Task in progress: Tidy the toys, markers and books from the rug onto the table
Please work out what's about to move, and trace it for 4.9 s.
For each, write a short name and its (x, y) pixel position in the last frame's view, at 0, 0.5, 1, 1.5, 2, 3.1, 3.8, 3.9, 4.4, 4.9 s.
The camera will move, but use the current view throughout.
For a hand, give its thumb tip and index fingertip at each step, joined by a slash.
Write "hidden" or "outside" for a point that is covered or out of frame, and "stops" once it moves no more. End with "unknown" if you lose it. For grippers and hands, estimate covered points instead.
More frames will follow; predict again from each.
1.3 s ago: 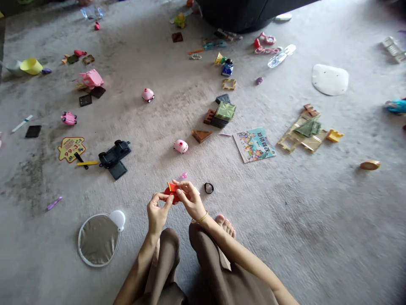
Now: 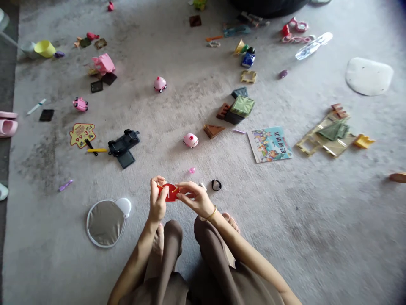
small red folding box: (169, 192) (171, 187) (172, 186) (173, 187) (175, 187) (163, 204) (160, 203) (161, 205) (164, 200) (166, 202)
left hand: (165, 185)/(163, 182) (162, 185)/(164, 176) (167, 189)/(167, 175) (160, 187)/(163, 173) (163, 185)/(166, 174) (161, 213)/(160, 190) (161, 206)/(161, 192) (163, 207)/(161, 190) (161, 204)/(158, 183) (163, 203)/(164, 185)
right hand: (177, 196)/(176, 185) (181, 189)/(182, 187) (182, 189)/(183, 187) (178, 198)/(182, 189) (180, 195)/(183, 192) (168, 211)/(173, 202) (163, 208)/(166, 203) (164, 204)/(168, 205) (166, 199)/(173, 203) (166, 200)/(176, 206)

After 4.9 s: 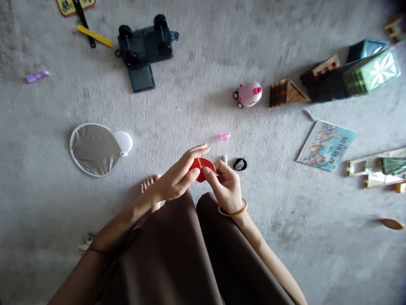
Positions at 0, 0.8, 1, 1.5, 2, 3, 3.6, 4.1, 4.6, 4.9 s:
small red folding box: (202, 169) (200, 163) (197, 165) (201, 170) (205, 158) (210, 158) (204, 157) stops
left hand: (199, 170)/(211, 146) (196, 165)/(207, 140) (194, 167)/(208, 143) (196, 176)/(211, 152) (199, 168)/(209, 147) (206, 171)/(211, 153) (204, 167)/(205, 163) (204, 166)/(201, 169) (203, 166)/(202, 169) (205, 166)/(206, 163)
right hand: (203, 167)/(211, 178) (206, 166)/(207, 174) (203, 167)/(206, 174) (204, 167)/(207, 167) (204, 164)/(208, 153) (218, 164)/(220, 155) (217, 164)/(222, 161) (213, 162)/(211, 162) (213, 162)/(214, 164) (211, 161)/(214, 163)

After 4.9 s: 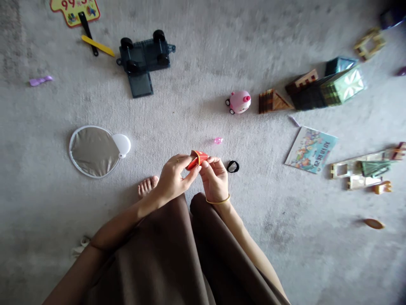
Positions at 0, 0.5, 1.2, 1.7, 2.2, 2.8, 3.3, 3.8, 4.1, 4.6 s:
small red folding box: (197, 159) (196, 159) (199, 139) stops
dark blue wheeled toy base: (145, 55) (145, 55) (145, 55) (161, 49) (196, 108) (257, 135) (264, 147) (264, 149) (266, 147) (268, 145)
stack of green magnetic tiles: (333, 89) (333, 89) (333, 89) (333, 89) (333, 89) (333, 89) (333, 89) (323, 101) (327, 140) (300, 156)
left hand: (198, 166)/(200, 164) (197, 163)/(201, 161) (155, 84)/(128, 64) (157, 78)/(146, 34) (191, 111)/(193, 109) (252, 140)/(279, 113) (247, 150)/(271, 136) (249, 150)/(272, 131) (251, 150)/(270, 133) (262, 149)/(276, 134)
right hand: (204, 162)/(207, 164) (199, 165)/(207, 155) (197, 123)/(200, 118) (194, 116)/(191, 106) (201, 132)/(218, 105) (252, 149)/(267, 125) (311, 134)/(355, 110) (325, 118)/(364, 91) (331, 160)/(370, 127) (305, 170)/(329, 142)

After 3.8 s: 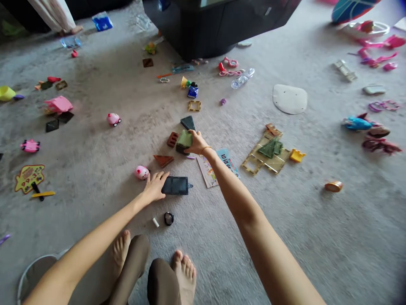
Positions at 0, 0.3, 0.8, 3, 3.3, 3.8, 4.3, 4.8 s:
dark blue wheeled toy base: (176, 186) (175, 184) (170, 184) (161, 175) stops
stack of green magnetic tiles: (185, 141) (188, 165) (183, 182) hidden hidden (169, 170) stops
yellow stick: (43, 194) (43, 194) (43, 194) hidden (89, 180) (113, 171) (166, 209) (161, 214)
purple toy utensil: (4, 239) (4, 239) (4, 239) (4, 239) (4, 239) (50, 199) (139, 199) (144, 193)
small pink toy: (146, 198) (146, 198) (146, 198) (146, 198) (146, 198) (146, 198) (146, 198) (141, 191)
right hand: (186, 151)/(189, 132) (190, 179)/(188, 153) (186, 192)/(179, 170) (92, 174)/(93, 173) (61, 173)/(68, 179) (86, 168)/(94, 175) (152, 205)/(157, 205) (150, 212)/(150, 210)

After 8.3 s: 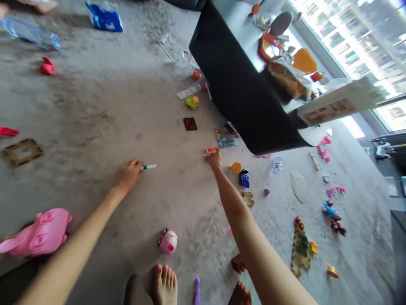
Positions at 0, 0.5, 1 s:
white marker with teal band: (148, 167) (166, 160) (165, 161)
bunch of white markers: (232, 129) (228, 133) (225, 137)
left hand: (140, 169)/(143, 168) (165, 155)/(164, 155) (165, 156)/(163, 155)

